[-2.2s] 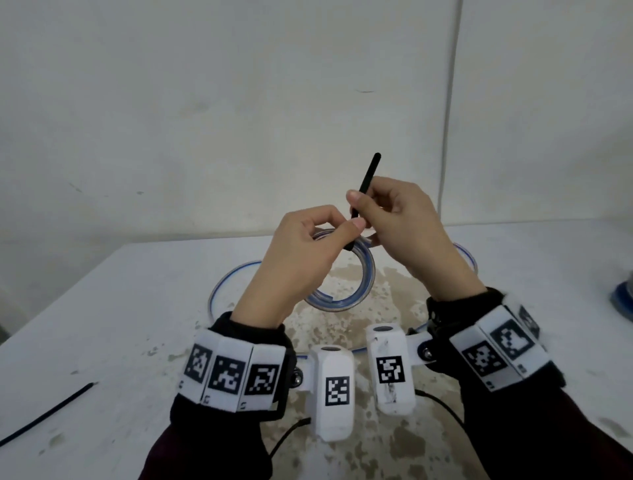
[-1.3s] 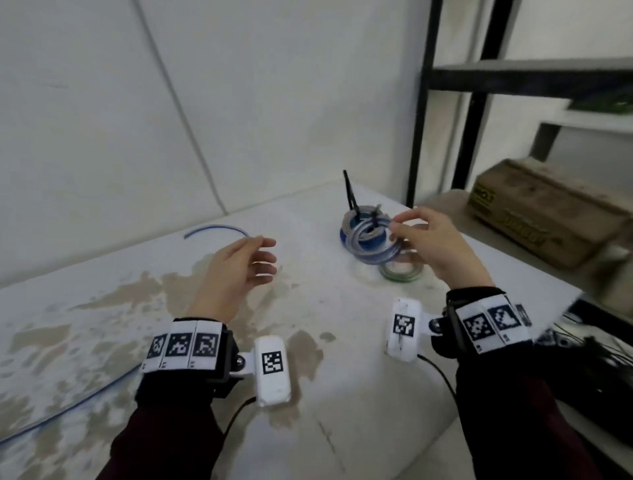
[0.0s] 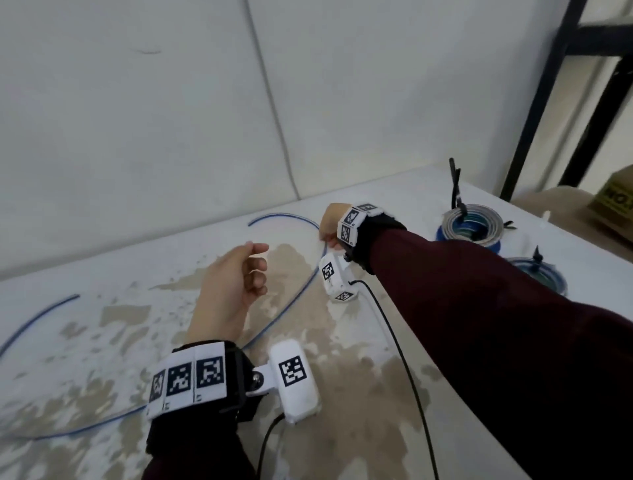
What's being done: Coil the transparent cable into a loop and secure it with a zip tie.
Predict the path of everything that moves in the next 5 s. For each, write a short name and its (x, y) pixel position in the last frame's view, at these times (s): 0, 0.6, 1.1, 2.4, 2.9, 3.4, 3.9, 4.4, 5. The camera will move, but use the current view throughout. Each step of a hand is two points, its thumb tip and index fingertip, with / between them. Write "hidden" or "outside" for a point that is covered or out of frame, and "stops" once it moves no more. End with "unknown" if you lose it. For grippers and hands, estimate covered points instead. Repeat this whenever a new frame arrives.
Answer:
transparent cable with blue core: (259, 335) (257, 241) (158, 198) (106, 233) (140, 251) (138, 247) (114, 226) (138, 243) (139, 257)
left hand: (250, 244)/(266, 248) (193, 217)/(220, 222) (73, 185)/(95, 194) (69, 175)/(82, 226) (123, 208)/(132, 246) (100, 202)/(103, 250) (79, 180)/(70, 236) (100, 184)/(104, 242) (119, 198)/(136, 247)
right hand: (318, 235)/(323, 229) (267, 181)/(240, 182) (201, 145)/(169, 176) (142, 207)/(128, 252) (142, 192)/(149, 239) (143, 184)/(136, 230) (147, 168)/(134, 221) (142, 175)/(144, 226) (132, 191)/(148, 241)

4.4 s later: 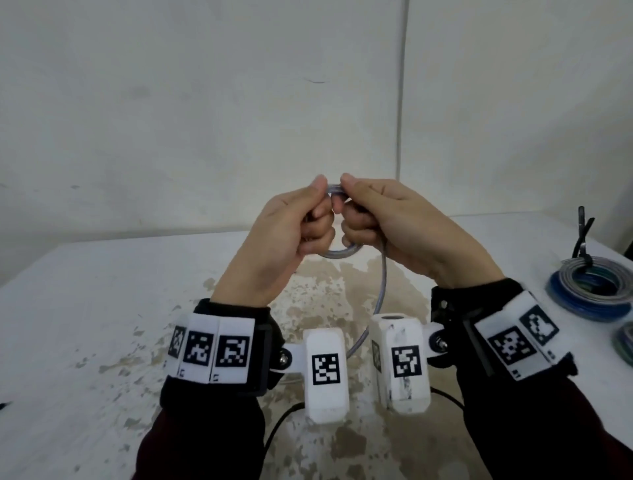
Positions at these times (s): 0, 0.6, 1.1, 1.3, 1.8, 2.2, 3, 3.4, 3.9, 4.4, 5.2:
transparent cable with blue core: (339, 222) (335, 232) (335, 219) (332, 209) (337, 212) (334, 212) (326, 206) (340, 209) (326, 204) (312, 194) (301, 188)
left hand: (321, 176)/(320, 216) (328, 188)/(330, 225) (323, 173)/(332, 220) (313, 165)/(319, 213) (317, 165)/(302, 207) (314, 171)/(312, 208) (303, 162)/(302, 205) (315, 161)/(312, 206) (295, 158)/(295, 202) (280, 151)/(282, 194) (266, 147)/(271, 192)
right hand: (345, 174)/(341, 211) (336, 185)/(342, 222) (344, 170)/(351, 209) (343, 167)/(337, 206) (349, 166)/(339, 204) (346, 163)/(353, 206) (347, 163)/(340, 205) (354, 161)/(348, 200) (338, 171)/(327, 203) (316, 208)/(326, 208) (327, 186)/(310, 179)

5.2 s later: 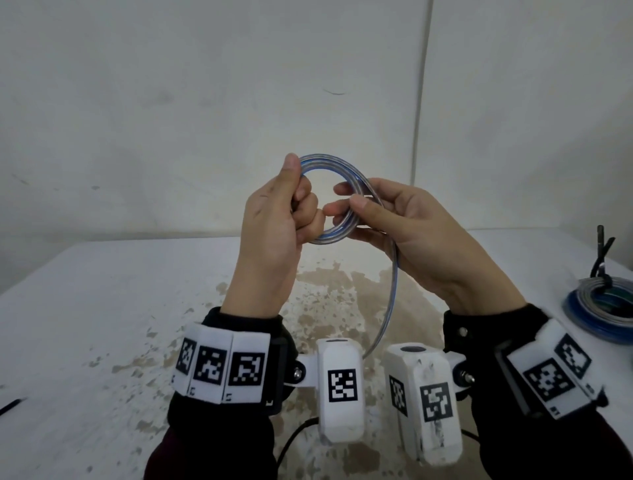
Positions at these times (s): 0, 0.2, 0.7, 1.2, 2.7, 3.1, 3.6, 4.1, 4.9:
transparent cable with blue core: (326, 199) (324, 198) (344, 220) (332, 224) (350, 219) (335, 221) (356, 240) (343, 224) (344, 222)
left hand: (294, 158)/(297, 201) (288, 157)/(296, 200) (328, 181)/(326, 215) (321, 186)/(319, 216) (336, 178)/(341, 218) (322, 179)/(313, 216) (346, 191)/(332, 232) (323, 172)/(314, 216) (323, 176)/(316, 219)
right hand: (352, 198)/(335, 190) (357, 187)/(331, 193) (369, 185)/(356, 211) (377, 182)/(355, 212) (368, 175)/(356, 217) (363, 181)/(349, 220) (371, 184)/(373, 225) (365, 176)/(351, 216) (365, 178)/(345, 212)

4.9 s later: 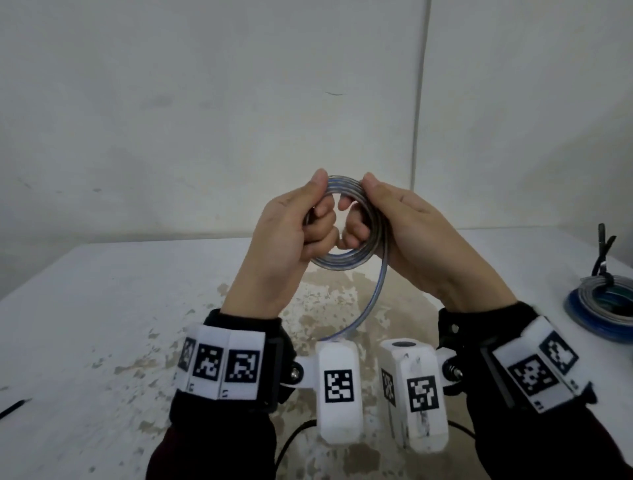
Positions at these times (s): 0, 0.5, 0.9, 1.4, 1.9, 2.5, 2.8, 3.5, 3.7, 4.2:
transparent cable with blue core: (342, 223) (346, 230) (337, 224) (336, 207) (341, 243) (340, 261) (336, 247) (206, 310) (75, 366) outside
black zip tie: (10, 409) (10, 409) (10, 409) (10, 409) (10, 409) (10, 409) (10, 409) (10, 409) (10, 409) outside
left hand: (321, 177)/(315, 220) (330, 181)/(316, 222) (321, 174)/(310, 220) (309, 159)/(309, 214) (329, 192)/(315, 237) (338, 210)/(327, 253) (330, 203)/(319, 235) (135, 232)/(192, 310) (45, 320)/(27, 363) outside
right hand: (363, 179)/(343, 213) (363, 181)/(349, 212) (359, 177)/(338, 211) (369, 170)/(349, 205) (356, 191)/(350, 233) (346, 202)/(343, 242) (352, 199)/(333, 228) (210, 243)/(217, 289) (81, 291)/(88, 338) outside

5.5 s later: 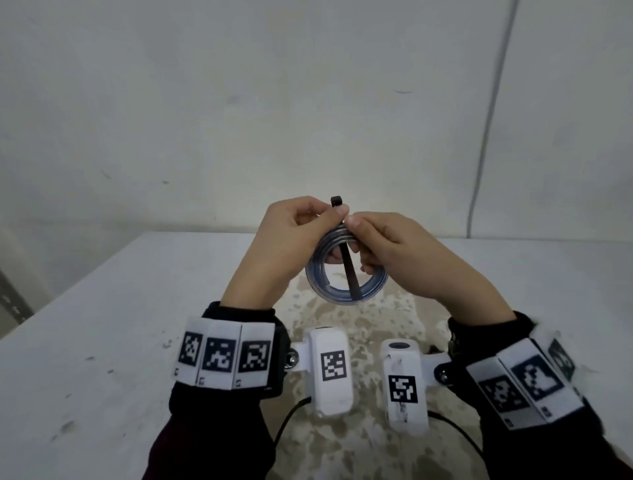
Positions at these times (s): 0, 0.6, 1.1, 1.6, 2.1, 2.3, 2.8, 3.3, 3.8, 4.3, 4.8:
transparent cable with blue core: (346, 264) (316, 256) (320, 254) (320, 255) (318, 258) (321, 260) (327, 265) (362, 284) (346, 279) (353, 273) (373, 270)
black zip tie: (345, 252) (305, 239) (328, 215) (336, 217) (336, 218) (337, 218) (353, 224) (397, 232) (366, 216) (375, 202) (389, 194)
left hand: (344, 207)/(343, 225) (308, 193)/(304, 221) (318, 193)/(319, 206) (323, 195)/(332, 198) (326, 200)/(334, 206) (329, 199)/(340, 198) (346, 207)/(359, 213) (383, 230)/(388, 250) (356, 209)/(367, 238) (360, 203)/(372, 231) (367, 207)/(388, 227)
right hand: (344, 215)/(357, 252) (326, 261)/(321, 225) (337, 204)/(348, 241) (341, 206)/(352, 243) (341, 208)/(349, 245) (343, 207)/(349, 242) (351, 200)/(353, 225) (398, 187)/(409, 195) (361, 208)/(366, 220) (368, 189)/(384, 208) (384, 177)/(399, 195)

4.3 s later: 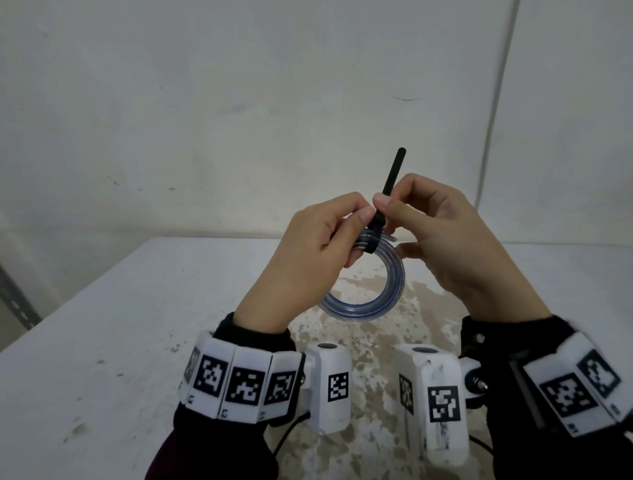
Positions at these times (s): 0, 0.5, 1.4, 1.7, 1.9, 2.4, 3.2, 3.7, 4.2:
transparent cable with blue core: (360, 276) (379, 273) (367, 264) (368, 266) (362, 279) (391, 259) (382, 278) (363, 278) (624, 334)
black zip tie: (382, 207) (394, 199) (399, 183) (404, 184) (392, 206) (420, 188) (394, 200) (393, 211) outside
left hand: (367, 208)/(378, 235) (373, 212)/(394, 231) (396, 201)/(412, 223) (398, 209)/(408, 232) (397, 220)/(400, 252) (367, 233)/(375, 241) (383, 225)/(385, 237) (394, 225)/(391, 247) (518, 272)/(542, 288)
right hand: (374, 195)/(390, 213) (389, 183)/(404, 200) (387, 173)/(400, 192) (392, 178)/(408, 195) (382, 198)/(398, 212) (419, 171)/(421, 187) (390, 182)/(395, 200) (388, 201)/(392, 218) outside/(594, 323)

